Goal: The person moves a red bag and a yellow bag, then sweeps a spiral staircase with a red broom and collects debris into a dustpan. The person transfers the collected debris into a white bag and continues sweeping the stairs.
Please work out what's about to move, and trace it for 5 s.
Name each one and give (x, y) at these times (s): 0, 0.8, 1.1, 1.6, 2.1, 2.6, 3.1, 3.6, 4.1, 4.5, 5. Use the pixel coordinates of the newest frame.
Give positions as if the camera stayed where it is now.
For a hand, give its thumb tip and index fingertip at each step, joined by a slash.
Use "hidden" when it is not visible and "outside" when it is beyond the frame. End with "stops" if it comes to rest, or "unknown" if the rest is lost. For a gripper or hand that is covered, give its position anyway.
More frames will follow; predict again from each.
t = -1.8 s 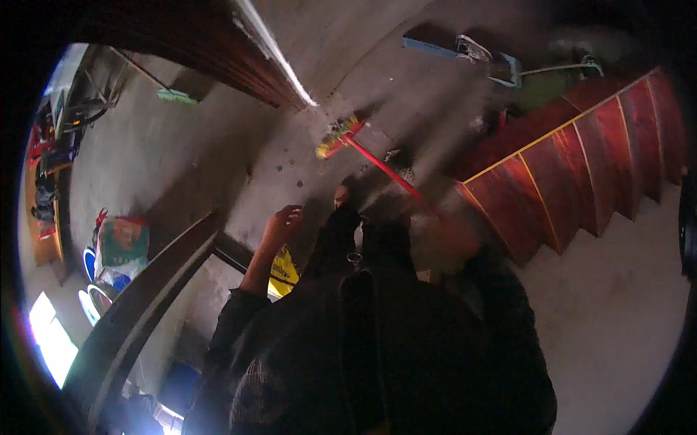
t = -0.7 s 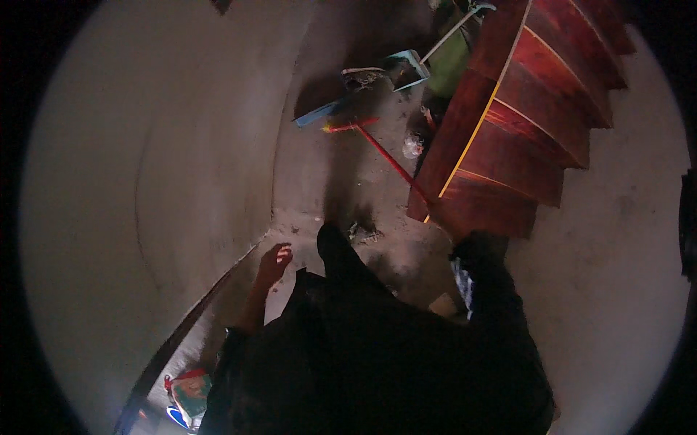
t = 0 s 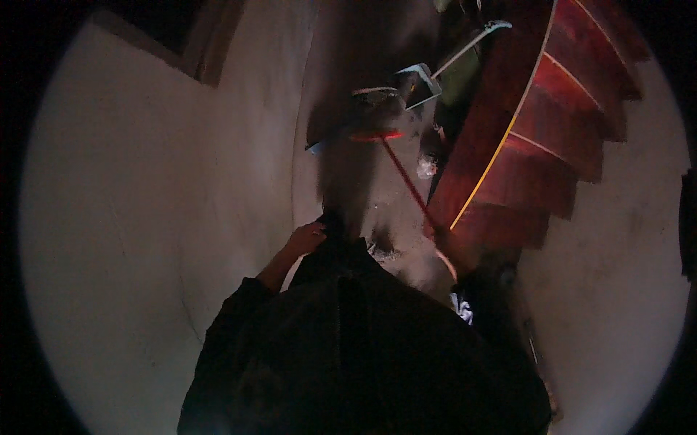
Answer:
red broom: (405, 176) (416, 118) (414, 48) (411, 106) (407, 80) (392, 123) (444, 134) (445, 158) (438, 186) (441, 141) (437, 166)
worn sneaker: (377, 99) (377, 99) (377, 99) (377, 99) (370, 39) (379, 43) stops
flat blue board: (320, 145) (320, 145) (320, 145) (320, 145) (321, 53) (328, 58) stops
left hand: (323, 237)/(323, 228) (322, 177)/(320, 172) (343, 145)/(341, 142) (331, 146)/(327, 142) (334, 148)/(332, 145) (319, 156)/(318, 152) (321, 148)/(320, 145) (375, 95)/(374, 91) (463, 24)/(472, 20) (496, 33)/(509, 29) (489, 26)/(492, 30)
right hand: (431, 229)/(428, 225) (434, 174)/(430, 168) (445, 104)/(442, 97) (457, 159)/(451, 156) (449, 126)/(445, 125) (429, 166)/(429, 161) (466, 195)/(466, 188) (465, 231)/(464, 227) (442, 254)/(441, 249) (429, 201)/(432, 197) (417, 237)/(421, 233)

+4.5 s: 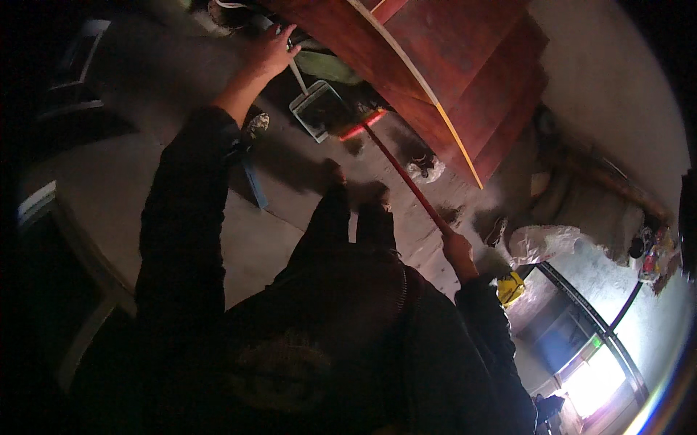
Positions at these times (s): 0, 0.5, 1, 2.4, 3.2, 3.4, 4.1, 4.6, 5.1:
red broom: (403, 174) (423, 195) (396, 158) (360, 149) (440, 220) (460, 252) (485, 269) (479, 281) (450, 271)
long-handled teal dustpan: (320, 110) (324, 110) (295, 112) (297, 194) (360, 160) (380, 164) (409, 173) (414, 169) (406, 165)
crumpled clear plastic bag: (426, 169) (426, 169) (426, 169) (426, 169) (426, 169) (444, 188) (473, 229) (481, 227) (455, 265)
left hand: (296, 46)/(293, 21) (280, 39)/(286, 32) (207, 148)/(201, 135) (292, 296)/(281, 296) (369, 250)/(355, 239) (401, 243)/(390, 233) (478, 247)/(477, 235) (481, 216)/(482, 204) (461, 204)/(464, 193)
right hand: (446, 240)/(445, 229) (461, 283)/(461, 270) (445, 236)/(444, 222) (404, 176)/(397, 168) (466, 265)/(463, 251) (477, 301)/(476, 291) (488, 312)/(488, 303) (466, 323)/(470, 316) (426, 317)/(431, 310)

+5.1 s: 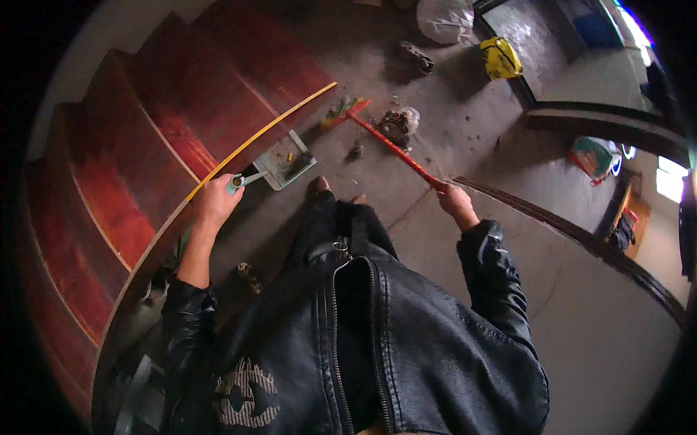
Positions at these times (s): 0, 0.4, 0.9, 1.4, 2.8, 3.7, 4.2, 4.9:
red broom: (392, 147) (429, 183) (411, 196) (370, 238) (355, 260) (433, 145) (446, 141) (433, 141)
long-handled teal dustpan: (284, 161) (297, 181) (284, 222) (269, 205) (272, 198) (329, 152) (376, 125) (353, 109)
crumpled clear plastic bag: (403, 121) (403, 121) (403, 121) (403, 121) (403, 121) (403, 121) (405, 116) (392, 96)
left hand: (240, 185)/(234, 177) (238, 212)/(231, 204) (239, 245)/(232, 237) (219, 231)/(217, 221) (231, 228)/(232, 218) (289, 178)/(286, 170) (341, 137)/(336, 130) (325, 119)/(320, 114)
right hand: (441, 194)/(437, 183) (471, 229)/(464, 214) (452, 231)/(448, 219) (430, 268)/(425, 257) (406, 278)/(401, 273) (466, 197)/(467, 188) (476, 195)/(478, 189) (454, 205)/(459, 198)

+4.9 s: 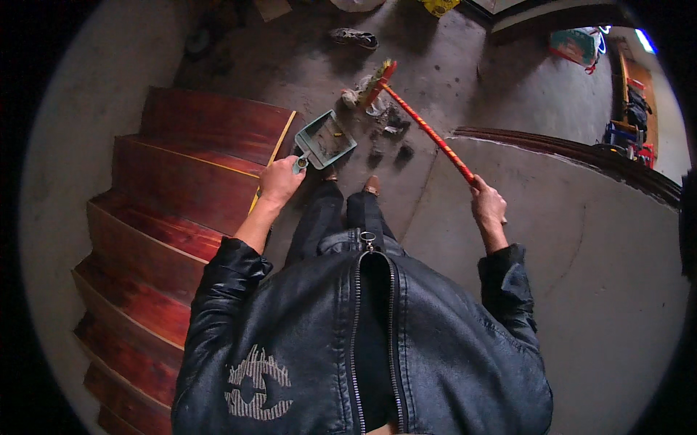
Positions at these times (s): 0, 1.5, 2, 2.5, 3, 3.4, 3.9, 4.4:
red broom: (425, 126) (428, 148) (437, 165) (434, 177) (421, 172) (386, 185) (430, 199) (421, 186)
long-handled teal dustpan: (325, 140) (321, 144) (336, 162) (377, 153) (364, 153) (355, 157) (355, 162) (361, 161)
crumpled clear plastic bag: (363, 94) (388, 126) (392, 141) (399, 134) (369, 147) (359, 150) stops
left hand: (303, 166)/(297, 161) (302, 168)/(296, 162) (319, 180)/(312, 172) (366, 166)/(358, 157) (343, 154)/(335, 146) (334, 157)/(325, 148) (340, 180)/(334, 169) (338, 172)/(330, 163)
right hand: (471, 188)/(474, 177) (456, 205)/(460, 198) (462, 221)/(465, 212) (438, 231)/(437, 225) (430, 236)/(434, 224) (413, 243)/(412, 234) (424, 255)/(426, 246) (426, 249)/(429, 234)

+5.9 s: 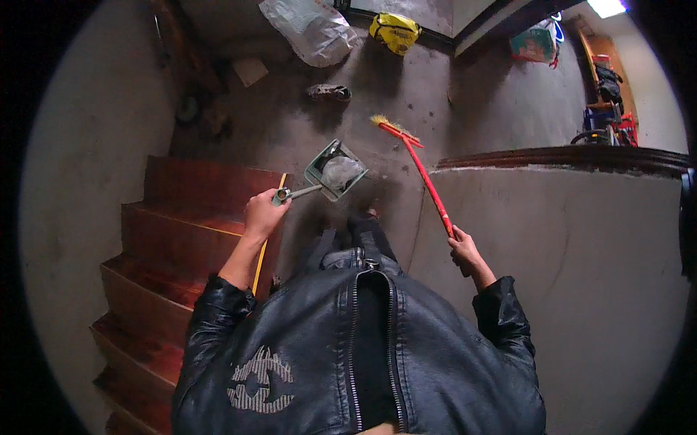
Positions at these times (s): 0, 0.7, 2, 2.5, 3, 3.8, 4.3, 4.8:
red broom: (425, 176) (398, 103) (466, 149) (451, 172) (445, 181) (338, 72) stops
long-handled teal dustpan: (334, 172) (301, 134) (358, 126) (344, 156) (328, 142) (297, 98) (295, 66) (296, 55)
white woven bag with red print: (311, 30) (311, 30) (311, 30) (311, 30) (311, 30) (311, 30) (311, 30) (241, 46)
crumpled clear plastic bag: (342, 172) (305, 131) (362, 125) (347, 150) (333, 139) (303, 93) (297, 62) (299, 51)
dark sneaker with white laces: (329, 94) (337, 99) (248, 162) stops
left hand: (290, 199)/(282, 194) (278, 180)/(272, 181) (296, 191)/(289, 188) (311, 189)/(302, 179) (288, 165)/(284, 151) (325, 114)/(320, 91) (220, 87)/(217, 80) (225, 81)/(225, 78)
right hand: (448, 238)/(450, 226) (436, 138)/(434, 132) (496, 191)/(496, 185) (484, 209)/(484, 205) (486, 210)/(490, 208) (330, 108)/(329, 107) (346, 77)/(346, 78) (338, 56)/(343, 58)

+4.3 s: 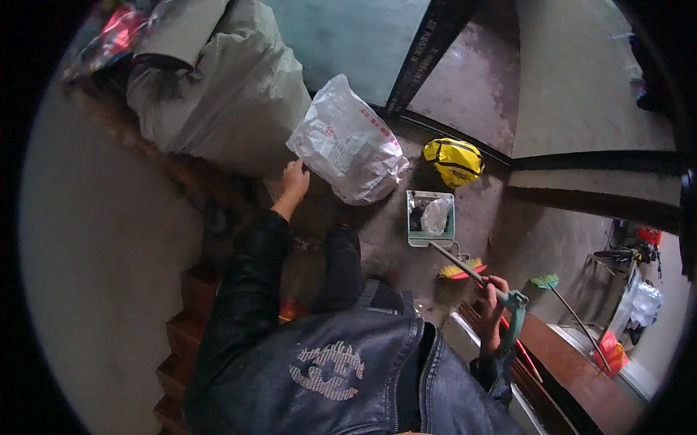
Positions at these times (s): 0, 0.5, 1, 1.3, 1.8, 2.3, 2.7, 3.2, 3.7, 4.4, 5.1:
long-handled teal dustpan: (431, 220) (422, 179) (429, 190) (444, 208) (467, 219) (450, 179) (452, 155) (459, 141) (486, 152) (484, 96) (499, 142)
white woven bag with red print: (348, 142) (350, 144) (371, 127) (373, 125) (379, 150) (383, 153) (387, 147) (395, 149) (400, 159) (405, 163) (420, 207)
crumpled clear plastic bag: (436, 215) (427, 176) (435, 185) (451, 202) (476, 212) (460, 173) (456, 144) (458, 131) (479, 141) (472, 81) (477, 120)
left hand: (307, 173)/(303, 159) (302, 145)/(301, 138) (358, 130)/(354, 131) (376, 159)/(376, 159) (380, 181)/(376, 175) (373, 175)/(374, 168) (380, 165)/(382, 158) (399, 159)/(400, 139) (420, 165)/(428, 140) (446, 175)/(460, 156) (430, 190)/(448, 175)
right hand: (491, 285)/(488, 280) (499, 271)/(499, 267) (500, 288)/(499, 283) (514, 316)/(511, 310) (557, 389)/(557, 377) (589, 419)/(589, 410) (595, 405)/(598, 387) (599, 416)/(610, 392) (604, 402)/(617, 378) (610, 26)/(608, 34) outside

